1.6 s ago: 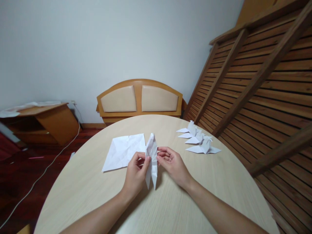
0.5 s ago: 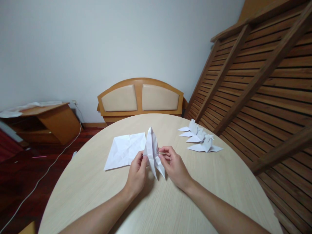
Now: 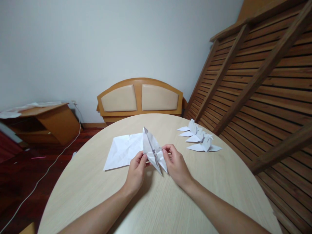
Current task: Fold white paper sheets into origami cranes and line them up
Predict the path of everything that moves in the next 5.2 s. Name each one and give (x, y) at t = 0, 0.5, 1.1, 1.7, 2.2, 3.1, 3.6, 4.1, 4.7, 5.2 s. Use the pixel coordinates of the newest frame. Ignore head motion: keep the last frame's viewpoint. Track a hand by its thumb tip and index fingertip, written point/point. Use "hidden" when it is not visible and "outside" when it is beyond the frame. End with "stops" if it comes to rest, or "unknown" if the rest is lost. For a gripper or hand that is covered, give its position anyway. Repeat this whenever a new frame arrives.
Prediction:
white origami paper crane: (153, 151) (155, 149) (155, 150) (160, 148) (155, 149) (160, 159) (151, 153) (149, 153) (153, 158) (152, 150)
left hand: (150, 153)/(153, 155) (153, 156)/(157, 156) (153, 156)/(156, 155) (151, 155)/(148, 150) (152, 156)/(145, 152) (152, 157)/(151, 156) (148, 155)/(149, 158) (147, 155)/(147, 156) (147, 154)/(147, 157) (146, 151)/(144, 157)
right hand: (162, 150)/(161, 151) (159, 152)/(162, 146) (162, 151)/(162, 147) (171, 142)/(171, 142) (162, 150)/(160, 145) (165, 144)/(165, 143) (157, 162)/(153, 155) (159, 162)/(151, 153) (165, 155)/(156, 155) (158, 160)/(155, 162)

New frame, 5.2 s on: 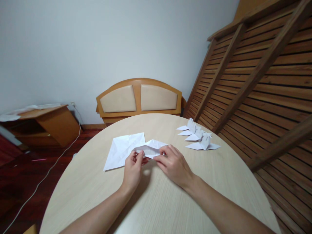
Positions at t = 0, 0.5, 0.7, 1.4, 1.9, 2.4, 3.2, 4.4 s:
white origami paper crane: (151, 150) (151, 152) (152, 149) (152, 154) (147, 152) (148, 155) (151, 160) (155, 160)
left hand: (145, 151)/(143, 157) (147, 152)/(146, 157) (144, 151)/(147, 153) (144, 152)/(145, 145) (149, 161)/(147, 144) (150, 156)/(147, 146) (139, 151)/(144, 145) (145, 166)/(153, 153)
right hand: (157, 159)/(155, 161) (156, 159)/(158, 154) (157, 156)/(158, 158) (159, 173)/(161, 171) (147, 186)/(145, 161) (148, 177)/(146, 164) (157, 166)/(149, 166) (160, 158)/(156, 156)

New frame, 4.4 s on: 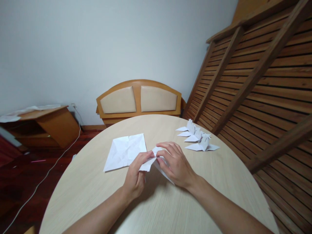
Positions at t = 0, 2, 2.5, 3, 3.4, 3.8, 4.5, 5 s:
white origami paper crane: (154, 161) (152, 153) (138, 151) (130, 150) (126, 151) stops
white origami paper crane: (203, 144) (203, 144) (203, 144) (203, 144) (160, 157) (155, 155) (153, 152) (156, 152)
left hand: (144, 167)/(152, 154) (134, 144)/(130, 137) unknown
right hand: (160, 158)/(155, 157) (167, 141)/(165, 141) (185, 134)/(187, 128) (203, 142)/(205, 130) (167, 152)/(171, 134) (158, 158)/(167, 137) (155, 156)/(154, 150) (155, 157)/(153, 155)

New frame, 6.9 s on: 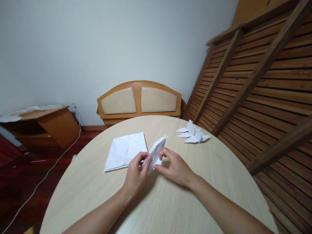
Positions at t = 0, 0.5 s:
right hand: (156, 165)/(159, 160) (160, 161)/(152, 151)

